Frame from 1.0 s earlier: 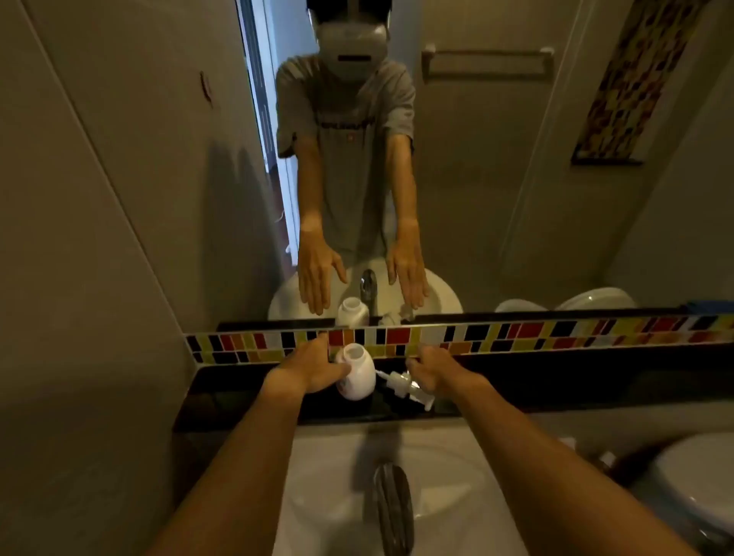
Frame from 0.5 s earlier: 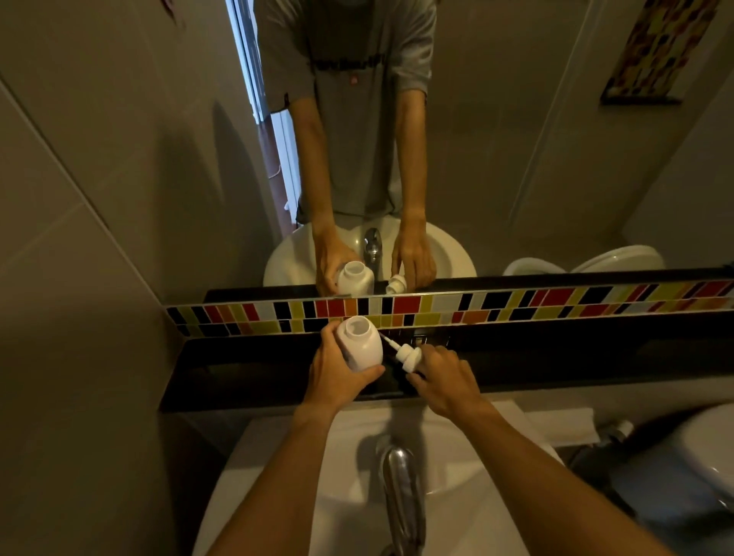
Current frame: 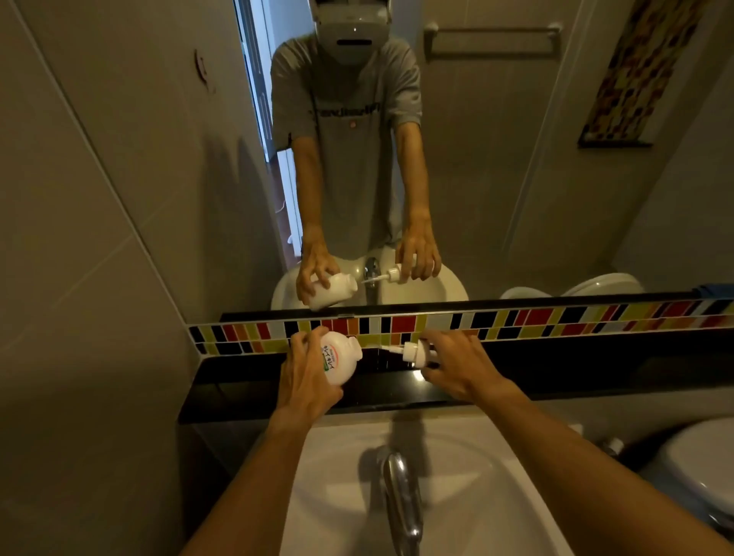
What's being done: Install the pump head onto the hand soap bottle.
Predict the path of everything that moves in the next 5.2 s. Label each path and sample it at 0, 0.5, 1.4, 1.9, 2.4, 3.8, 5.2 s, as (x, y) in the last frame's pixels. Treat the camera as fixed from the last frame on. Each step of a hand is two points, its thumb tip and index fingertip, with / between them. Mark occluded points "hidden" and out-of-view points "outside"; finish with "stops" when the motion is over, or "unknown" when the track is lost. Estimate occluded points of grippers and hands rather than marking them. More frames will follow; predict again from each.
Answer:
white hand soap bottle: (337, 358) (368, 364) (389, 356) (387, 349) (376, 349) (372, 343) (365, 345)
white soap pump head: (417, 354) (404, 360) (420, 306) (413, 296) (402, 298) (395, 291) (397, 293)
left hand: (344, 390)/(325, 331) (371, 394)/(365, 330) (426, 387)/(375, 324) (427, 377)/(373, 317) (417, 374)/(354, 317) (414, 367)/(360, 313) (407, 361)/(341, 312)
right hand: (420, 371)/(418, 341) (405, 377)/(392, 339) (405, 324)/(405, 314) (424, 315)/(412, 298) (409, 317)/(416, 314) (396, 317)/(389, 308) (385, 304)/(381, 305)

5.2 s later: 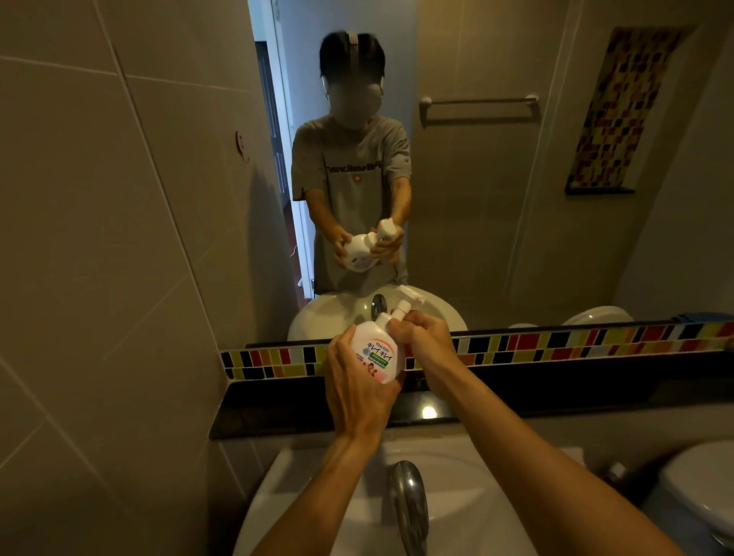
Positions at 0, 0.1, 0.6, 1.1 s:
white hand soap bottle: (375, 353) (374, 351) (386, 360) (391, 365)
left hand: (409, 368)/(355, 329) (408, 362)/(350, 328) (425, 381)/(362, 333) (426, 390)/(366, 337)
right hand: (390, 321)/(387, 323) (385, 319)/(386, 316) (418, 286)/(393, 292) (418, 288)/(393, 295)

